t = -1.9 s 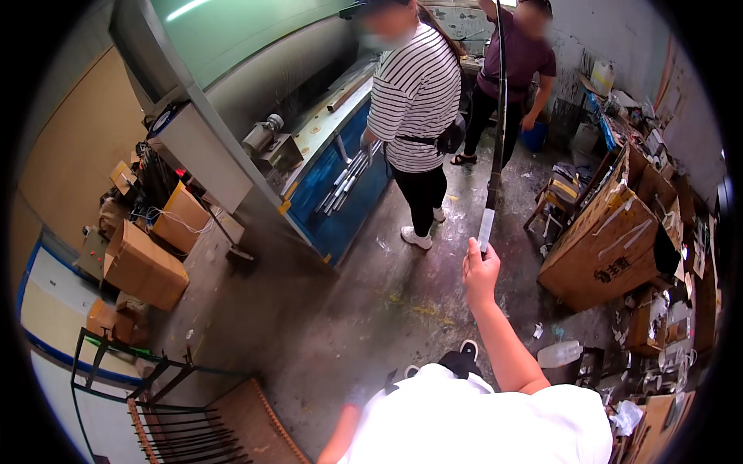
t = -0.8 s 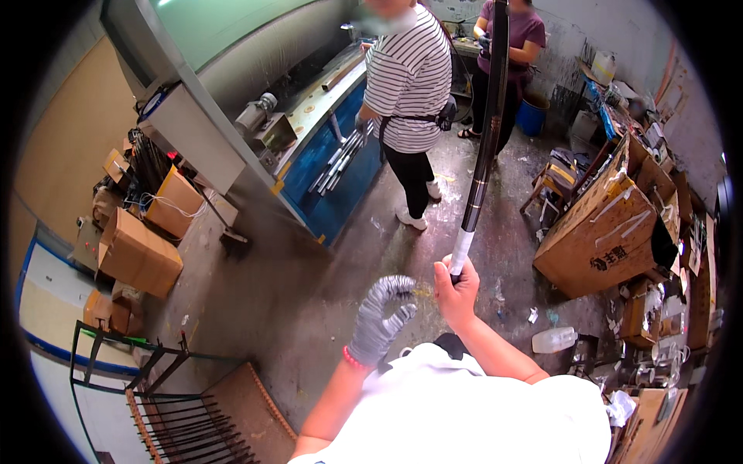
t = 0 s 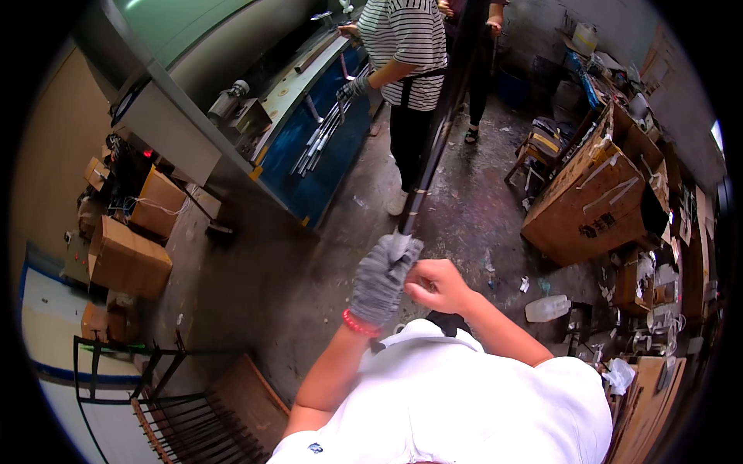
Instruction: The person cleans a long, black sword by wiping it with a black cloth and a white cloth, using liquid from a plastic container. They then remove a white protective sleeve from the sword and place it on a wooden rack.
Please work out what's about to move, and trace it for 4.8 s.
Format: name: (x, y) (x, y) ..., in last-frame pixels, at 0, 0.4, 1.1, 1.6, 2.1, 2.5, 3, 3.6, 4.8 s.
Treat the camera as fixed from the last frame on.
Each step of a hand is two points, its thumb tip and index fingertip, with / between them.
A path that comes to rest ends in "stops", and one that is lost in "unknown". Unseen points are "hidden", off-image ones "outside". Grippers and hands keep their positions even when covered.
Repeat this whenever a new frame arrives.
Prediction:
long black rod (sword) with white-wrapped ends: (447, 116) (495, 156) (541, 224) (608, 238) (611, 244) (610, 253) (604, 266) (604, 270) (597, 271)
left hand: (413, 256)/(408, 248) (369, 294)/(360, 290) (341, 310)/(339, 310) (351, 298)/(351, 299) (363, 299)/(363, 299) (364, 286)/(363, 286) (360, 292)/(359, 291) (366, 300)/(365, 298) (365, 304)/(368, 303)
right hand: (413, 286)/(409, 275) (587, 192)/(565, 186) (700, 176)/(680, 154) (713, 192)/(703, 171) (717, 195)/(708, 179) unknown

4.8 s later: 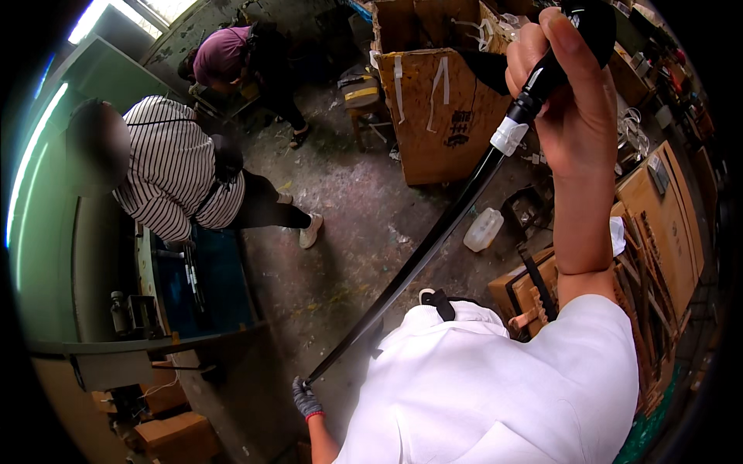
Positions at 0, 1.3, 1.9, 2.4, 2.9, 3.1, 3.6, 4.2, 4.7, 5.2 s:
long black rod (sword) with white-wrapped ends: (430, 244) (269, 190) (228, 146) (307, 140) (310, 74) (315, 53) (322, 85) (343, 195) (356, 232) (346, 239)
black cloth: (486, 70) (486, 70) (486, 70) (486, 70) (486, 70) (495, 70) (539, 143) (484, 250) (468, 248) (428, 269)
translucent plastic jug: (483, 230) (483, 230) (483, 230) (483, 230) (483, 230) (483, 230) (483, 230) (480, 227) (470, 226) (421, 247)
left hand: (295, 381)/(297, 378) (319, 357)/(328, 361) (336, 301)/(330, 298) (359, 289)/(357, 284) (410, 241)/(398, 240) (427, 212)/(416, 220) (420, 203)/(407, 206) (393, 247)/(386, 245) (388, 255)/(386, 253) (379, 262)/(374, 261)

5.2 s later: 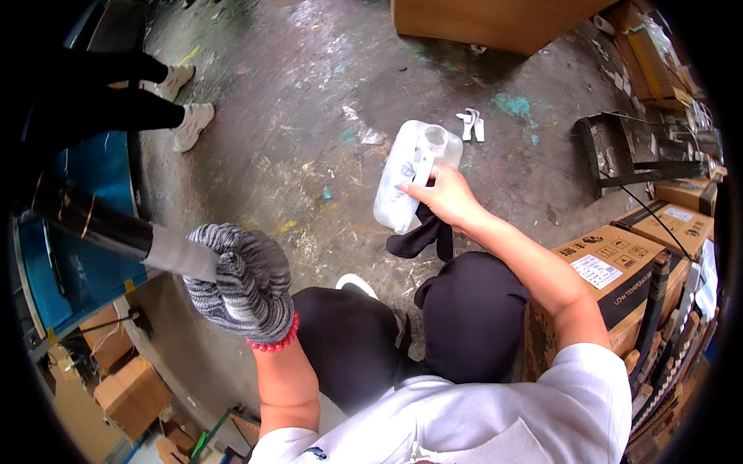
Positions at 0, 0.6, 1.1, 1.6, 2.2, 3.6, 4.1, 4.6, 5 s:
long black rod (sword) with white-wrapped ends: (46, 197) (106, 87) (111, 82) (87, 108) (83, 108) (100, 137) (100, 140) (114, 80) (207, 52)
black cloth: (423, 235) (498, 198) (482, 160) (503, 57) (425, 155) (436, 133) (454, 110) (431, 154) (455, 84)
translucent plastic jug: (414, 174) (423, 199) (423, 199) (423, 199) (421, 198) (414, 172) (425, 161) (412, 192) (391, 194)
left hand: (223, 256)/(214, 242) (277, 230)/(270, 206) (276, 227)/(269, 205) (257, 231)/(265, 215) (249, 233)/(254, 225) (260, 266)/(248, 234) (253, 275)/(240, 248) (260, 256)/(252, 223) (314, 217)/(313, 207)
right hand: (409, 184)/(411, 184) (515, 186)/(509, 186) (510, 124)/(501, 131) (476, 117)/(483, 111) (414, 142)/(424, 137) (418, 102)/(419, 99) (436, 82)/(437, 79) (426, 128)/(430, 118) (487, 78)/(453, 66)

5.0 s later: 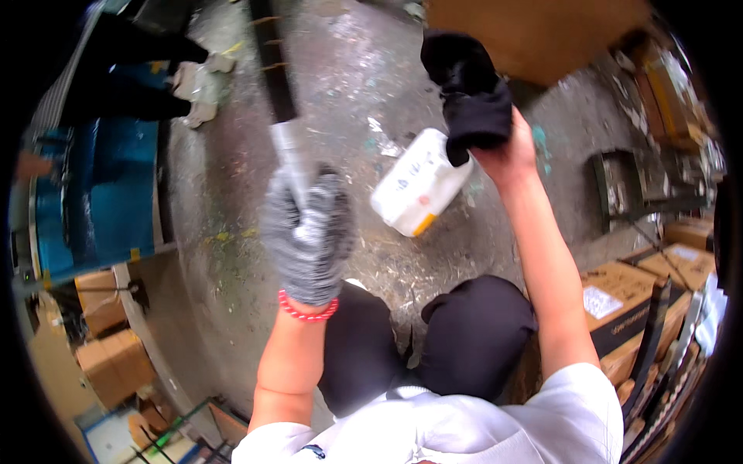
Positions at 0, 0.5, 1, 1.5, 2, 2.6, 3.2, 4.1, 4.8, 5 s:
long black rod (sword) with white-wrapped ends: (265, 29) outside (262, 6) (187, 62) (186, 113) (255, 31) (205, 53) outside (207, 39) (220, 84)
black cloth: (470, 95) (249, 116) (229, 147) (205, 161) (197, 68) (236, 110) (210, 167) (218, 133) (151, 211) (78, 150)
left hand: (327, 181)/(328, 176) (311, 163)/(290, 128) (309, 205)/(311, 218) (220, 239)/(240, 242) (223, 279)/(241, 301) (300, 263)/(301, 256) (247, 275)/(275, 291) (276, 314)/(290, 321) (318, 306)/(306, 289) (296, 309)/(288, 299)
right hand: (501, 94)/(472, 80) (256, 98)/(258, 76) (240, 104)/(239, 141) (175, 139)/(195, 146) (177, 13)/(175, 47) (213, 69)/(231, 103) (183, 123)/(206, 149) (187, 41)/(211, 98) (97, 152)/(158, 155) unknown

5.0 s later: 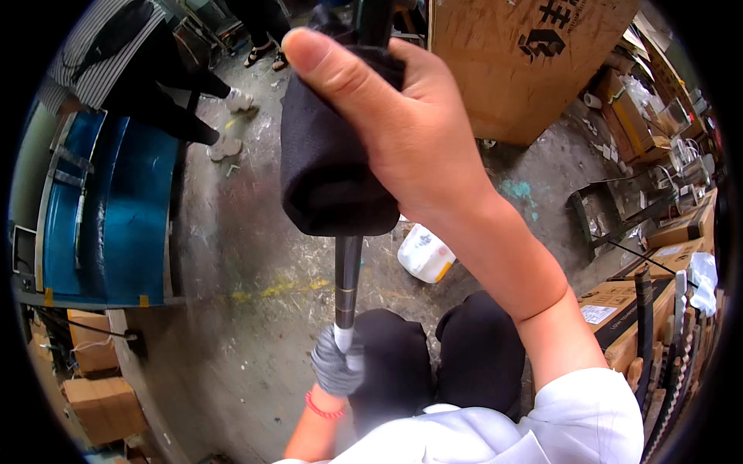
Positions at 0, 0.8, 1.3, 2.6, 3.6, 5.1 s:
long black rod (sword) with white-wrapped ends: (354, 151) (635, 174) (640, 165) (629, 254) (653, 162) (579, 220)
black cloth: (337, 157) (661, 139) (598, 196) (642, 217) (624, 199) (625, 205)
left hand: (358, 337)/(346, 332) (442, 304)/(437, 294) (479, 305)/(470, 303) (450, 371)/(435, 371) (440, 314)/(447, 290) (350, 358)/(346, 352)
right hand: (302, 52)/(319, 102) (692, 108)/(664, 105) (646, 178)/(606, 184) (670, 204)/(651, 195) (674, 181)/(636, 162) (676, 173)/(644, 157)

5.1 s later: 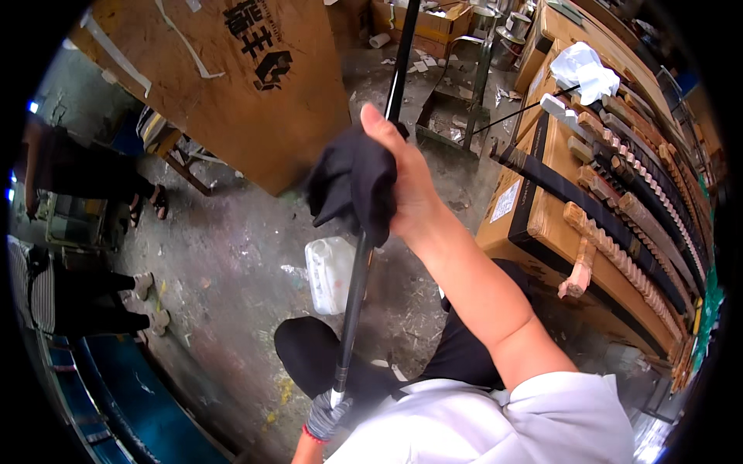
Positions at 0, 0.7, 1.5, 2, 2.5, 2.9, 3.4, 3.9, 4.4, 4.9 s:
long black rod (sword) with white-wrapped ends: (374, 197) (385, 197) (370, 201) (377, 207) (341, 190) (359, 195) (392, 190) (362, 210) (404, 211) (382, 206)
black cloth: (354, 186) (408, 95) (402, 74) (417, 58) (326, 201) (314, 251) (434, 72) (387, 147) (468, 87) (396, 233)
left hand: (346, 401)/(342, 399) (332, 412)/(327, 413) (309, 401)/(307, 401) (307, 412)/(305, 418) (324, 390)/(317, 394) (330, 381)/(326, 386) (309, 409)/(310, 417) (306, 403)/(308, 411) stops
right hand: (380, 96)/(347, 120) (432, 77)/(394, 80) (417, 44)/(393, 43) outside/(409, 12) (321, 145)/(322, 176) (340, 215)/(335, 223) (482, 14)/(446, 33) (408, 83)/(396, 110) (523, 32)/(463, 36) (414, 188)/(398, 227)

